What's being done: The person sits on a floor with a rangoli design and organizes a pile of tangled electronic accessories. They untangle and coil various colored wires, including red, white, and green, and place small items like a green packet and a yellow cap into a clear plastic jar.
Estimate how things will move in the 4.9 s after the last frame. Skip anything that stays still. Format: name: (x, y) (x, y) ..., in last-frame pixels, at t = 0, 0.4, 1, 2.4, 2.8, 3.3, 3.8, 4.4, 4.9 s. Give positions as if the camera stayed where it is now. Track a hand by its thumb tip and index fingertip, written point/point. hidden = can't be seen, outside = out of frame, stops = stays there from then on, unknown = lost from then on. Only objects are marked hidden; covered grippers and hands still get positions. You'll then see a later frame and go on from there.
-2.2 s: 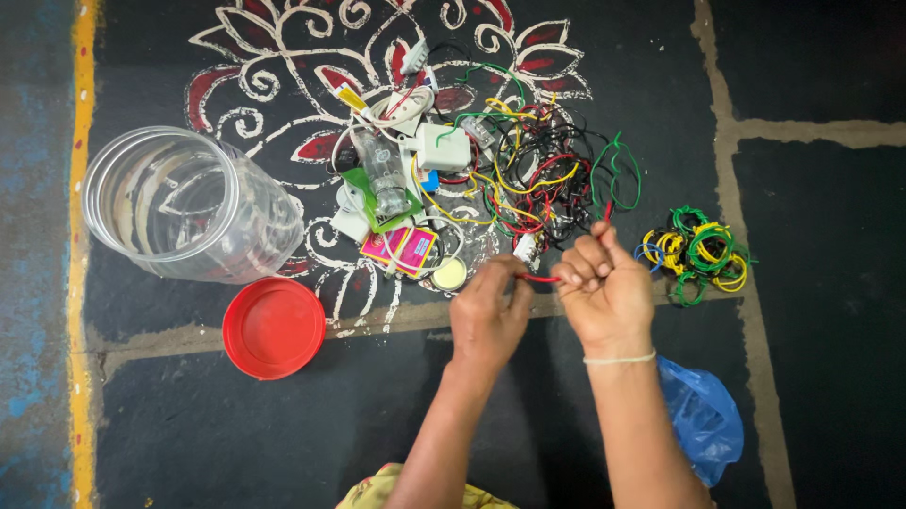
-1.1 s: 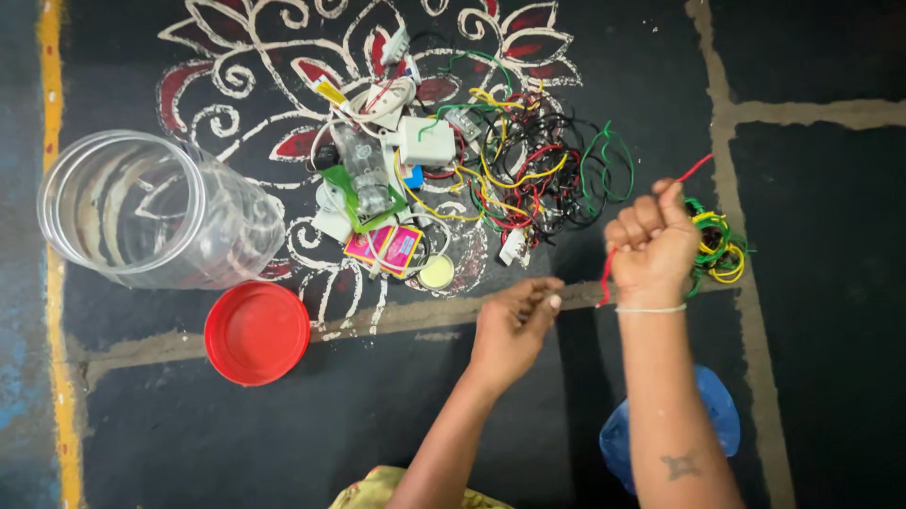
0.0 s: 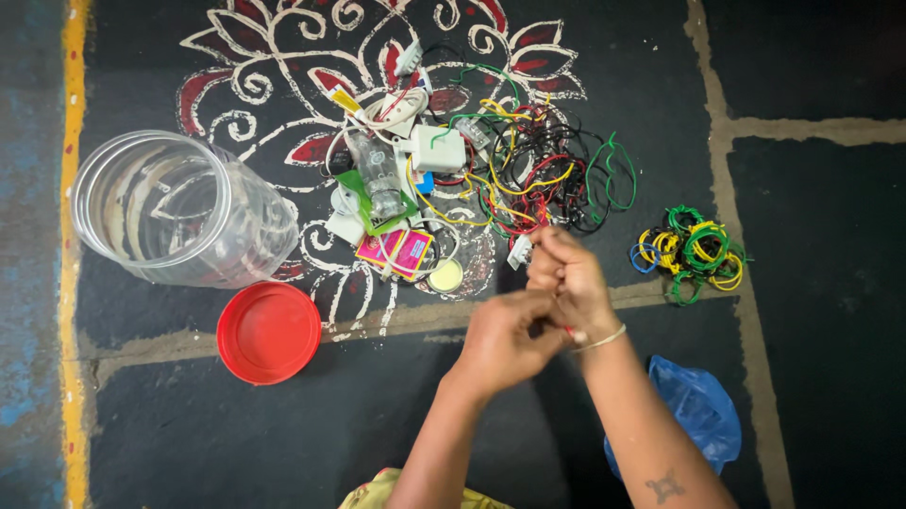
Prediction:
longer red wire: (556, 280) (559, 282) (550, 290) (526, 271) (558, 231) (552, 216) (522, 231) (523, 286) (530, 304)
left hand: (566, 337)/(563, 326) (575, 347)/(584, 327) (522, 283)/(525, 285) (466, 252)/(486, 266) (513, 279)/(519, 257) (503, 274)/(519, 257) (506, 274)/(516, 259) (515, 304)/(519, 298) (527, 315)/(526, 307)
right hand: (549, 233)/(539, 240) (552, 226)/(543, 240) (570, 224)/(560, 231) (547, 291)/(539, 283) (576, 275)/(575, 251) (599, 263)/(604, 254) (578, 271)/(569, 263) (533, 286)/(533, 284) (543, 291)/(539, 293)

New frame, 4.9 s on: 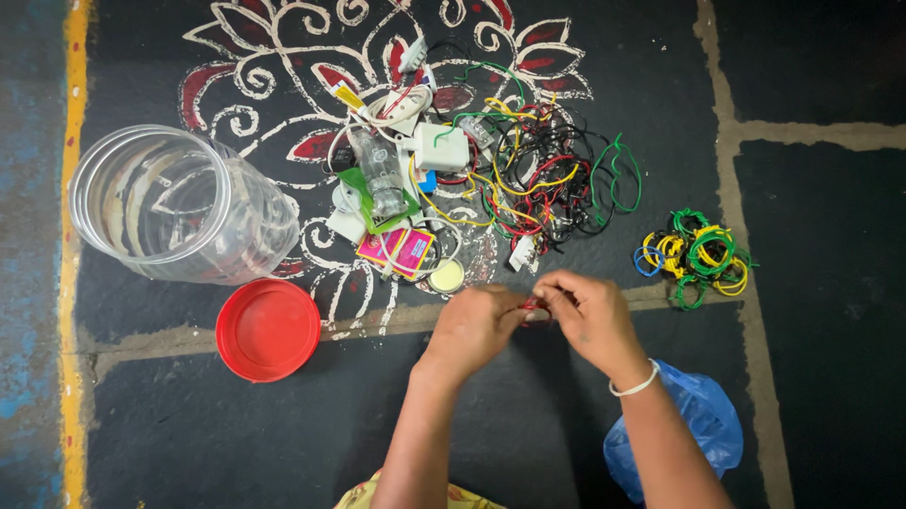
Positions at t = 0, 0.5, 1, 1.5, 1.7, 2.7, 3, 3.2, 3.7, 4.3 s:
longer red wire: (532, 303) (550, 304) (549, 308) (544, 320) (543, 321) (551, 293) (559, 307) (546, 295) (540, 288) (550, 289)
left hand: (529, 313)/(528, 305) (536, 292)/(536, 286) (535, 288)/(537, 286) (542, 300)/(552, 316) (542, 300)/(551, 318) (533, 286)/(533, 286) (537, 300)/(539, 304) (528, 284)/(528, 284) (525, 286)/(525, 286) (535, 283)/(537, 276)
right hand: (545, 290)/(541, 292) (561, 282)/(559, 295) (568, 301)/(553, 304) (549, 318)/(553, 311) (544, 322)/(556, 298) (561, 265)/(547, 279) (557, 265)/(560, 290) (556, 266)/(556, 265) (543, 291)/(542, 276) (569, 291)/(553, 307)

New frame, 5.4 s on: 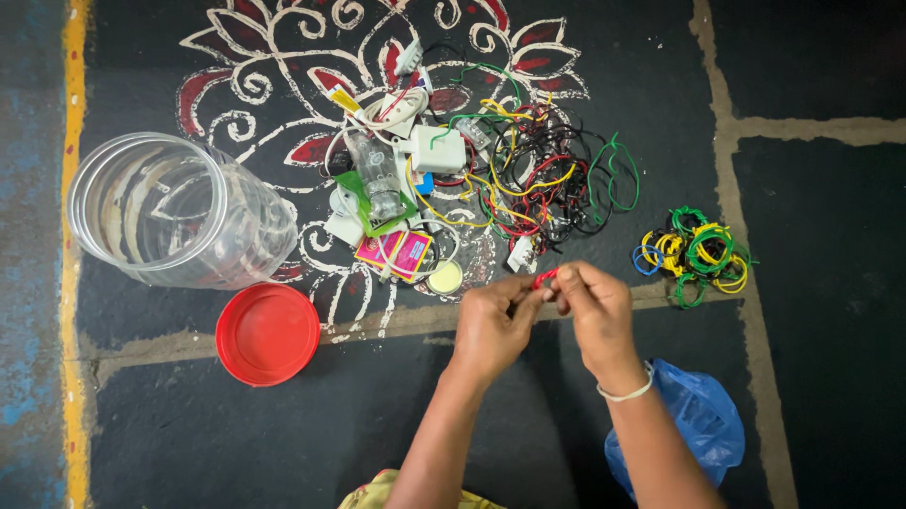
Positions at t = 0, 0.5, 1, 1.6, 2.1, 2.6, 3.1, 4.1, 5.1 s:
longer red wire: (545, 280) (543, 286) (582, 307) (611, 366) (583, 316) (574, 299) (613, 307) (696, 325) (696, 325)
small white electrical switch: (520, 253) (520, 253) (520, 253) (520, 253) (520, 253) (520, 253) (520, 253) (533, 291) (430, 244)
shorter red wire: hidden hidden hidden hidden hidden hidden hidden (542, 304) (564, 275)
left hand: (543, 294)/(538, 287) (535, 283)/(522, 289) (543, 290)/(558, 319) (594, 363)/(603, 383) (542, 305)/(557, 310) (552, 296)/(565, 304) (461, 254)/(463, 250) (527, 301)/(521, 281) (429, 264)/(415, 240)
right hand: (563, 269)/(551, 288) (555, 279)/(540, 295) (594, 281)/(582, 302) (597, 317)/(596, 346) (595, 308)/(584, 285) (581, 300)/(576, 297) (648, 281)/(663, 270) (545, 307)/(549, 303) (557, 298)/(564, 298)

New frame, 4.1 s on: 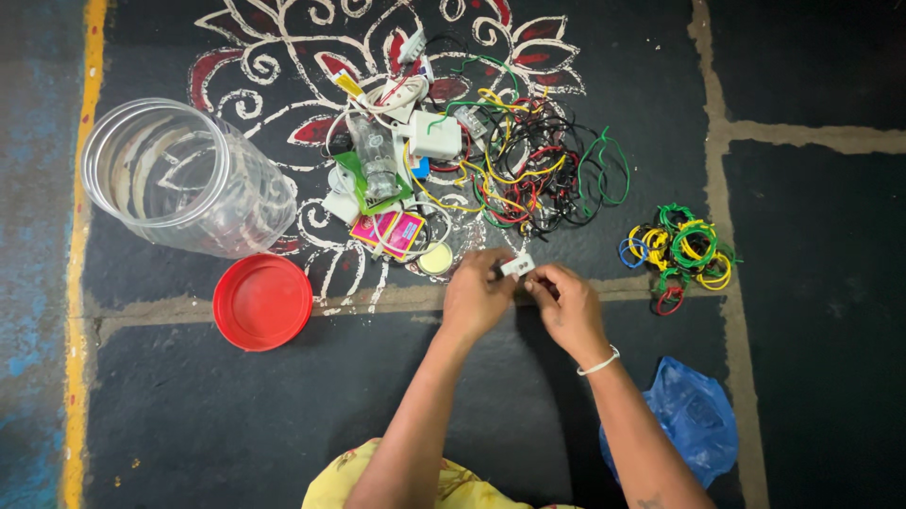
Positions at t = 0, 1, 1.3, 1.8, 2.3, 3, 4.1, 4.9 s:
small white electrical switch: (517, 266) (420, 215) (412, 200) stops
shorter red wire: (527, 280) (550, 255) (548, 253) (541, 250) (537, 270) (563, 310) (502, 292) (524, 266)
left hand: (512, 277)/(507, 257) (419, 237)/(407, 213) (433, 233)/(410, 208) (524, 268)/(524, 274) (531, 274)/(532, 264) (540, 295)/(551, 272) (495, 256)/(505, 270) (509, 250)/(522, 249)
right hand: (529, 283)/(533, 279) (542, 276)/(549, 277) (542, 277)/(548, 276) (541, 281)/(543, 279) (546, 265)/(543, 261) (557, 270)/(555, 281) (505, 295)/(509, 298) (527, 275)/(531, 282)

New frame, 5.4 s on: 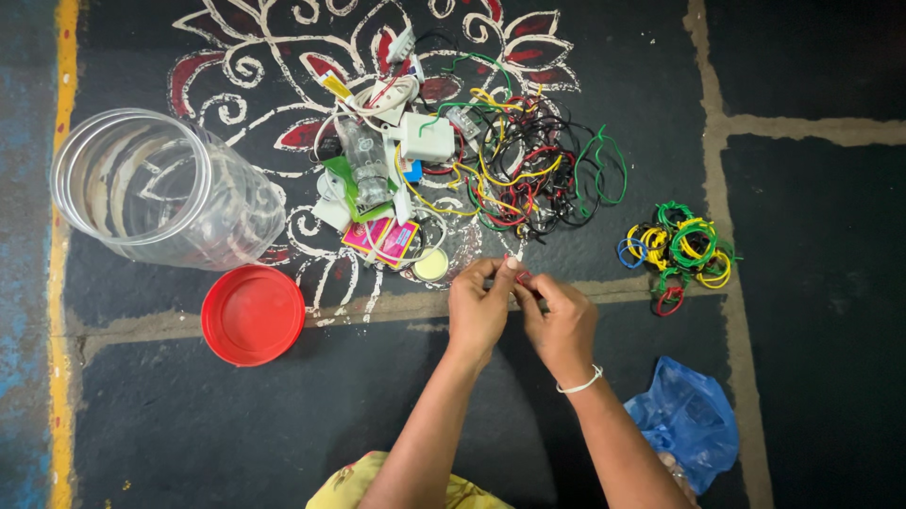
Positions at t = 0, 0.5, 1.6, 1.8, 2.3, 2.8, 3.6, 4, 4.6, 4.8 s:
shorter red wire: (521, 279) (512, 279) (546, 266) (532, 270) (476, 284) (527, 239) (517, 260) (515, 269) (525, 287) (533, 289)
left hand: (512, 263)/(516, 271) (507, 257)/(520, 271) (545, 293)/(553, 292) (487, 252)/(490, 250) (456, 246)/(453, 256) (489, 246)/(492, 241) (516, 281)/(502, 242) (516, 279)/(518, 266) (528, 296)/(528, 295) (532, 306)/(531, 297)
right hand: (516, 285)/(529, 290) (508, 282)/(511, 281) (557, 258)/(544, 267) (561, 255)/(543, 263) (481, 307)/(467, 319) (550, 273)/(550, 263) (525, 289)/(531, 285) (534, 288)/(532, 288) stops

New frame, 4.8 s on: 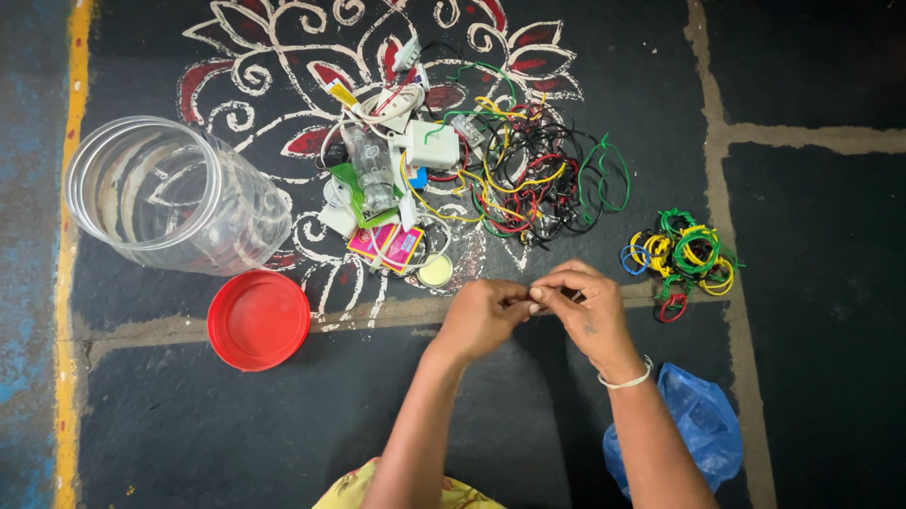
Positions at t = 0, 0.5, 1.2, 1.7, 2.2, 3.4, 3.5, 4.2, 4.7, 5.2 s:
shorter red wire: (533, 291) (552, 295) (537, 300) (538, 309) (542, 295) (548, 309) (552, 300) (564, 315) (543, 298) (564, 276)
left hand: (532, 308)/(532, 299) (530, 292)/(542, 277) (531, 296)/(539, 298) (530, 307)/(535, 306) (529, 288)/(533, 284) (535, 292)/(535, 296) (540, 278)/(542, 282) (559, 315)/(554, 321) (538, 302)/(533, 310) (533, 283)/(515, 268)
right hand: (536, 291)/(534, 287) (561, 273)/(559, 278) (552, 303)/(545, 298) (545, 302)/(552, 294) (544, 289)/(538, 276) (550, 278)/(545, 301) (558, 273)/(554, 298) (562, 293)/(571, 303) (545, 286)/(549, 312) (578, 286)/(574, 284)

